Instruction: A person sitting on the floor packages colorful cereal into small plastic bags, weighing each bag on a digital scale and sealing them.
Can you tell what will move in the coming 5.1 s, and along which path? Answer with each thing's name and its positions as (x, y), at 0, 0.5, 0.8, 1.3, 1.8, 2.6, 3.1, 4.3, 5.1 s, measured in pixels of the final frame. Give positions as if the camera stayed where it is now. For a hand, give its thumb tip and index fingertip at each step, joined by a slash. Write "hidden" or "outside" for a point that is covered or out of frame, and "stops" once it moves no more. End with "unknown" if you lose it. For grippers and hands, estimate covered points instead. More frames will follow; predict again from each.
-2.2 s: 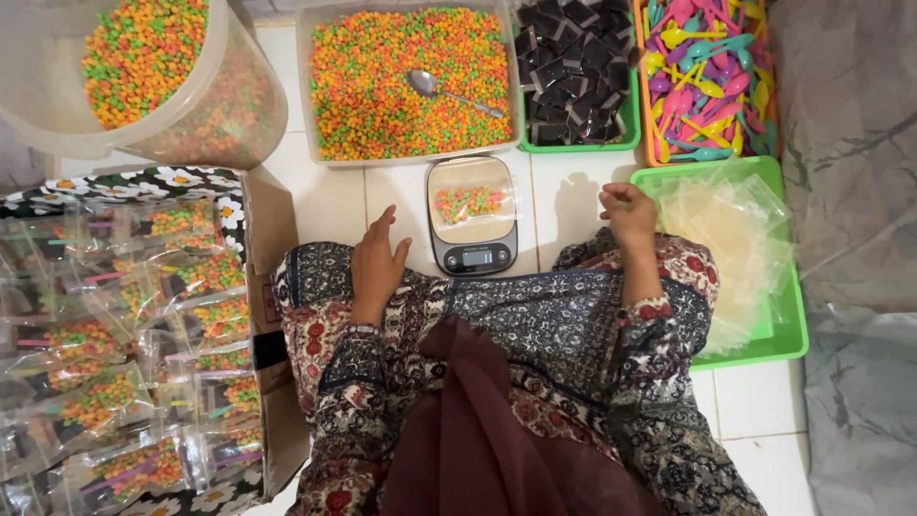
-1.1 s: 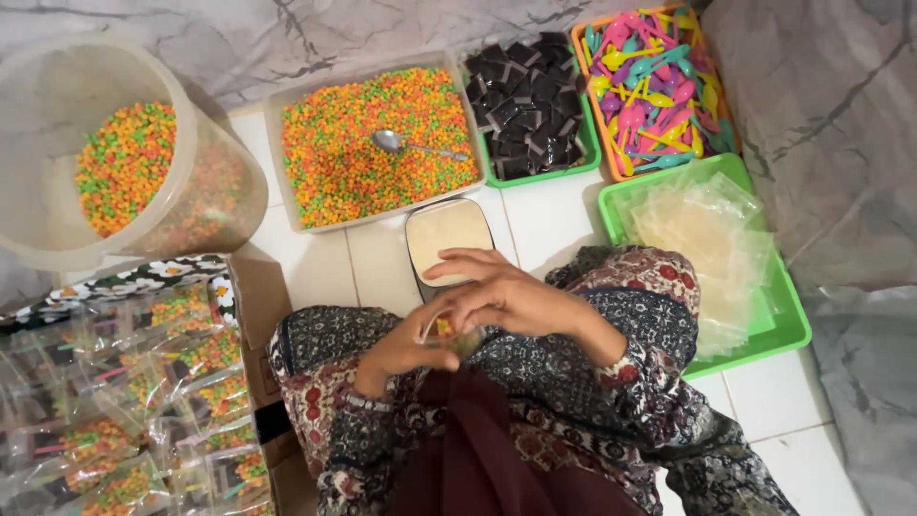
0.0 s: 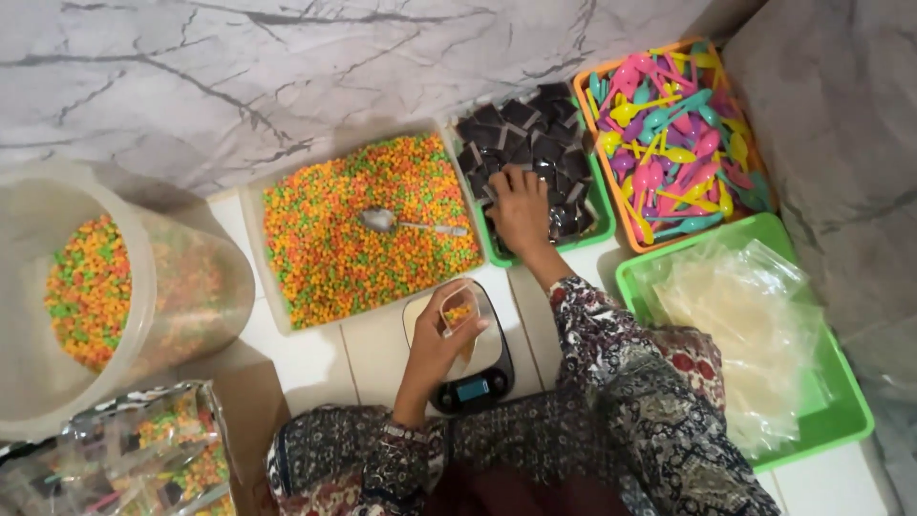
clear bag of cereal with pink spoon: (458, 318) (480, 281) (470, 317) (418, 483) outside outside outside outside outside
dark chocolate sachet: hidden (513, 185) (517, 242) (413, 478) outside outside outside outside outside
left hand: (490, 324)/(469, 280) (512, 289)/(496, 247) (498, 343)/(492, 281) (442, 485)/(461, 423) outside/(441, 514) outside/(457, 482) outside/(445, 490) outside/(444, 470) outside/(451, 455)
right hand: (492, 214)/(494, 185) (523, 181)/(527, 179) (518, 252)/(511, 241) (430, 471)/(418, 478) (415, 514)/(408, 512) outside outside outside outside/(441, 512)

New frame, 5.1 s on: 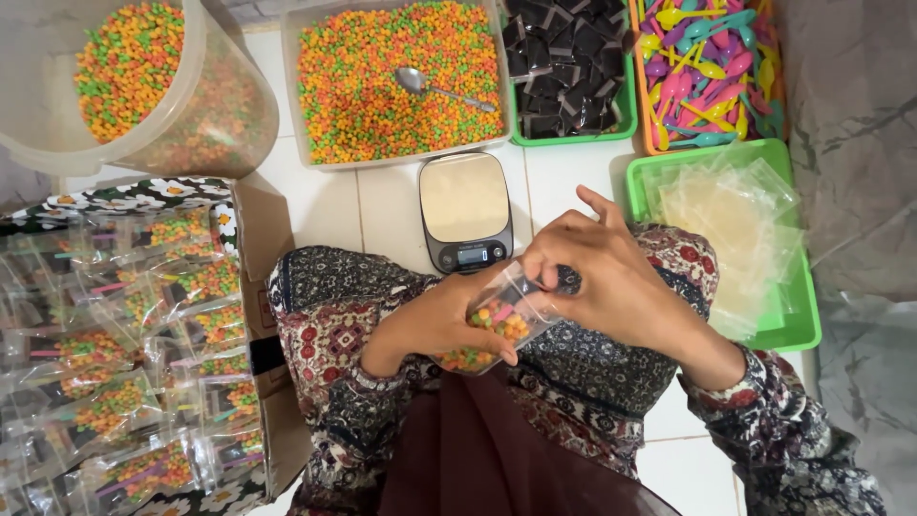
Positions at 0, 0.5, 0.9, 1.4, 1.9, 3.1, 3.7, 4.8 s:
clear bag of cereal with pink spoon: (494, 322) (495, 327) (505, 320) (503, 321) (502, 324) (506, 285) (517, 293) (505, 283)
left hand: (507, 361)/(523, 258) (517, 366)/(535, 263) (521, 349)/(528, 229) (492, 285)/(535, 257) (490, 284)/(531, 245) (527, 293)/(533, 241) (517, 274)/(526, 251) (514, 281)/(502, 272)
right hand: (528, 304)/(532, 278) (524, 311)/(527, 283) (539, 296)/(546, 278) (547, 294)/(525, 286) (591, 292)/(526, 291) (547, 283)/(517, 272) (533, 280)/(528, 269) (515, 289)/(514, 240)

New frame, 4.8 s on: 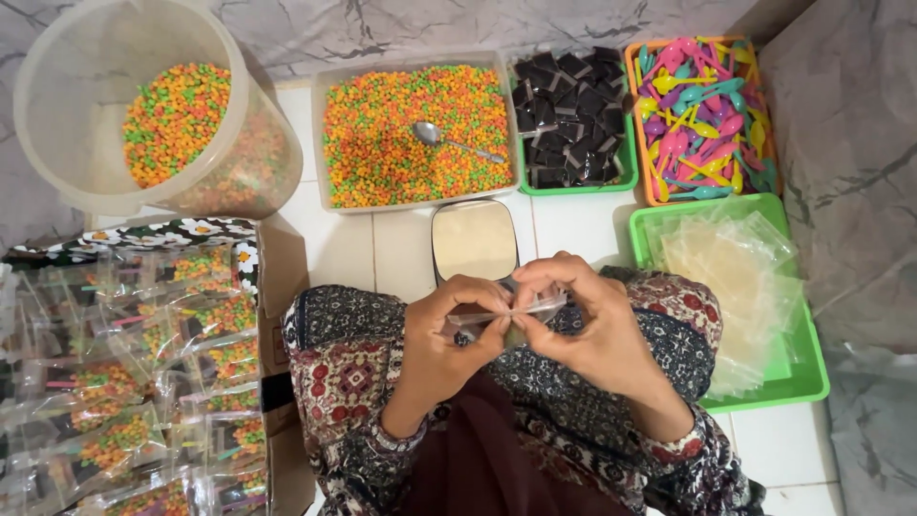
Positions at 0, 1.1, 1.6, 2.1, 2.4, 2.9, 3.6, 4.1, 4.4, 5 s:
clear bag of cereal with pink spoon: (506, 318) (160, 463) outside (71, 509) hidden hidden hidden hidden hidden hidden
left hand: (514, 317)/(503, 308) (145, 455)/(137, 455) outside (136, 444)/(56, 479) (295, 303)/(243, 289) (363, 275)/(339, 251) (369, 278)/(347, 262) (365, 276)/(345, 258) (363, 277)/(347, 261) (367, 277)/(351, 262)

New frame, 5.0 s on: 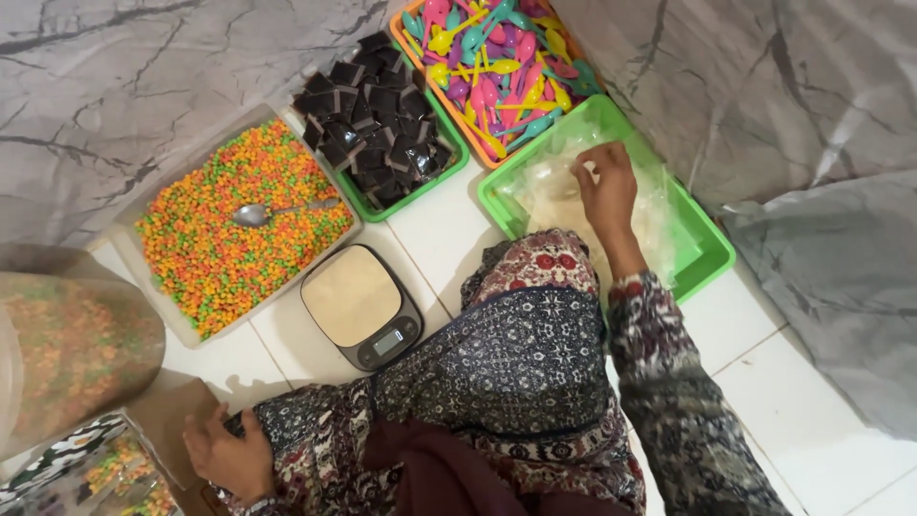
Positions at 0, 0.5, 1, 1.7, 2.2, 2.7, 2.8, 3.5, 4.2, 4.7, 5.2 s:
small clear plastic bag: (590, 183) (623, 198) (486, 318) (373, 393) (352, 416) (352, 418) (353, 421) (353, 436) (357, 436) (357, 434) (356, 442)
left hand: (248, 412)/(225, 408) (244, 414)/(221, 410) (372, 385)/(344, 364) (335, 441)/(337, 436) (311, 443)/(272, 417) (305, 438)/(284, 425) (305, 436)/(289, 424) (297, 437)/(295, 430) (297, 434)/(294, 426) (305, 426)/(303, 426) (304, 432)/(303, 434)
right hand: (576, 171)/(579, 164) (620, 174)/(631, 172) (468, 275)/(468, 245) (397, 323)/(384, 285) (385, 407)/(381, 359) (389, 399)/(383, 355) (388, 400)/(379, 355) (380, 407)/(366, 358) (383, 406)/(366, 364) (380, 407)/(361, 365) (373, 417)/(352, 376)

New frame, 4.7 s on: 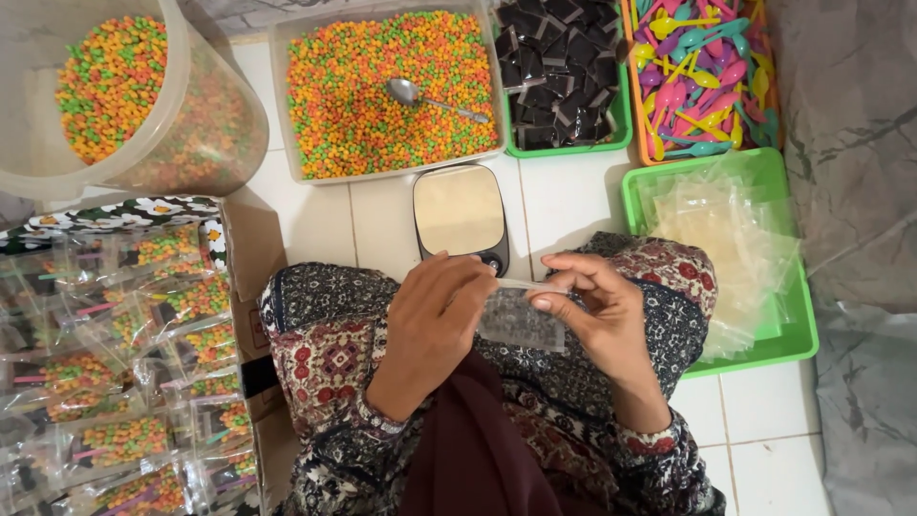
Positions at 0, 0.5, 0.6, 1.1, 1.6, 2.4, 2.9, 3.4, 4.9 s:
small clear plastic bag: (520, 312) (518, 318) (512, 303) (510, 299) (506, 295) (510, 302) (479, 273) (476, 272) (565, 228)
left hand: (486, 278)/(498, 274) (489, 282)/(493, 282) (487, 281)/(488, 283) (492, 279)/(498, 274) (489, 280)/(489, 275) (495, 299)/(501, 298) (465, 275)/(470, 280) (459, 265)/(465, 263) (594, 244)/(584, 209)
right hand: (535, 303)/(544, 257) (524, 308)/(533, 262) (526, 305)/(534, 257) (530, 288)/(539, 254) (524, 294)/(531, 265) (527, 292)/(512, 286) (494, 289)/(491, 294) (484, 284)/(478, 284) (692, 184)/(697, 170)

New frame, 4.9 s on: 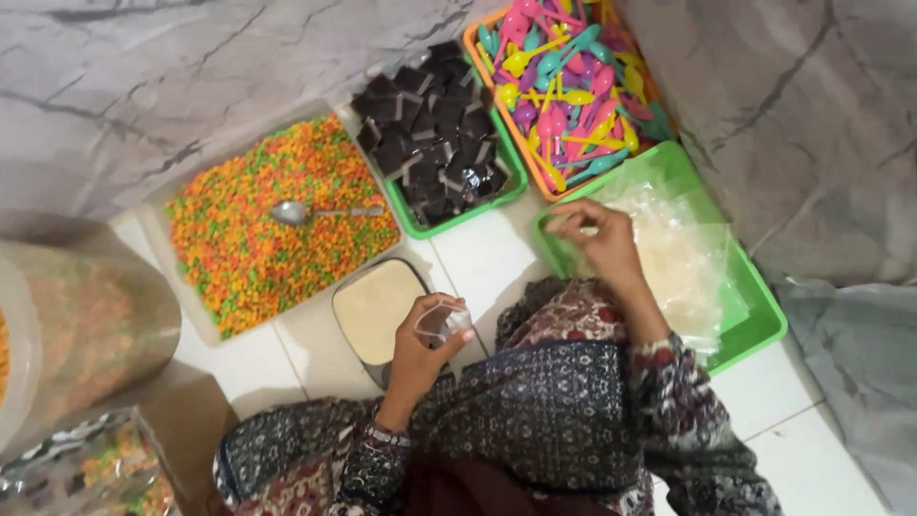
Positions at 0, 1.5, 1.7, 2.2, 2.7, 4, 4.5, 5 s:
small clear plastic bag: (443, 325) (436, 364) (404, 433) (418, 462) (396, 460) (211, 404) (216, 400) (198, 380)
small yellow plastic spoon: hidden (435, 363) (406, 449) (418, 481) (395, 480) (235, 400) (237, 400) (207, 380)
metal spoon: (319, 212) (319, 212) (319, 212) (319, 212) (319, 212) (291, 199) (255, 245) (275, 257)
left hand: (475, 332)/(456, 299) (456, 388)/(460, 337) (431, 421)/(451, 399) (453, 477)/(465, 428) (419, 461)/(446, 419) (227, 391)/(189, 373) (232, 386)/(194, 369) (232, 365)/(174, 350)
right hand: (553, 231)/(551, 219) (443, 359)/(448, 346) (418, 407)/(419, 402) (438, 445)/(438, 449) (420, 425)/(427, 430) (289, 197)/(280, 187) (239, 233)/(226, 237) (255, 215)/(250, 215)

